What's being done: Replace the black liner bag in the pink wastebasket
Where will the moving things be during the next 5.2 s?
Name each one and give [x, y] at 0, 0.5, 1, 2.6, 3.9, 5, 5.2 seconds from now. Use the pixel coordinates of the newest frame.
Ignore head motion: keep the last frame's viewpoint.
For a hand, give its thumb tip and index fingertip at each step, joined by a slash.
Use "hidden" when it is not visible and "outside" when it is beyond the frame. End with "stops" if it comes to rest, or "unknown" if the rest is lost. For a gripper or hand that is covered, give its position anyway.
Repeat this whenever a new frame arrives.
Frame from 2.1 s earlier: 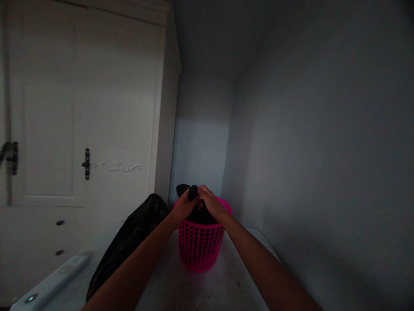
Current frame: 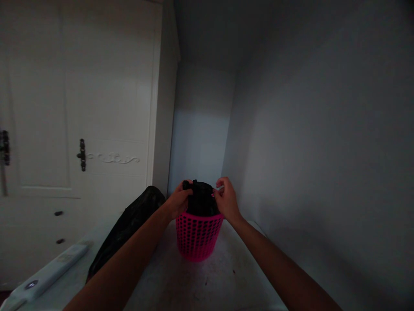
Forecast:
black liner bag with trash: [202, 202] [203, 204] [204, 206] [258, 223] [248, 243] [248, 239] [248, 239]
empty black liner bag: [126, 229] [126, 229] [126, 229] [130, 239] [205, 181] [203, 199] [204, 197]
left hand: [195, 193]/[191, 183] [191, 182]/[193, 187] [180, 195]/[167, 186] [140, 254]/[140, 241] [205, 195]/[211, 187] [187, 195]/[185, 191] [181, 190]/[184, 190]
right hand: [214, 190]/[211, 188] [213, 194]/[212, 197] [216, 199]/[219, 188] [284, 209]/[280, 205] [257, 269]/[254, 240] unknown

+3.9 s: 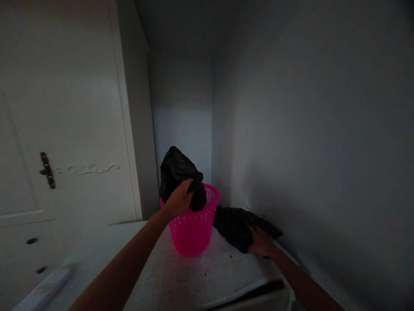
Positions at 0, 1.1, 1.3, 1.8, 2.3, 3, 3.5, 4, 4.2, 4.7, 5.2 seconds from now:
empty black liner bag: [181, 177] [186, 195] [187, 194] [185, 195] [181, 210] [184, 206] [185, 211] [183, 212] [183, 210] [178, 210] [182, 215]
left hand: [192, 190]/[198, 182] [175, 195]/[173, 191] [167, 190]/[171, 190] [159, 178]/[164, 184] [143, 206]/[158, 206] [170, 195]/[171, 193] [165, 200]/[163, 205] [154, 208]/[153, 207] [176, 215]/[180, 203] [151, 215]/[141, 208] [157, 224]/[167, 223]

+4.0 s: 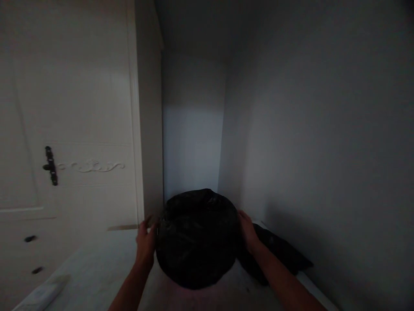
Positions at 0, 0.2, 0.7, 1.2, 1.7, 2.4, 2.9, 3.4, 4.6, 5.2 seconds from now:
empty black liner bag: [197, 238] [201, 241] [187, 227] [189, 233] [193, 237] [193, 241] stops
left hand: [158, 220]/[157, 216] [185, 235]/[190, 218] [154, 228]/[144, 218] [160, 237]/[171, 235] [157, 239]/[163, 231] [164, 245]/[170, 238] stops
right hand: [237, 211]/[231, 210] [233, 236]/[234, 220] [214, 242]/[217, 232] [213, 243]/[211, 234] [225, 240]/[219, 232] stops

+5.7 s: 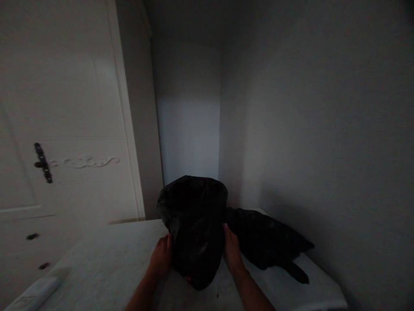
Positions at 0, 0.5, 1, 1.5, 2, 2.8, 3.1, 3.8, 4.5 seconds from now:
left hand: [175, 242]/[175, 238] [172, 235]/[175, 241] stops

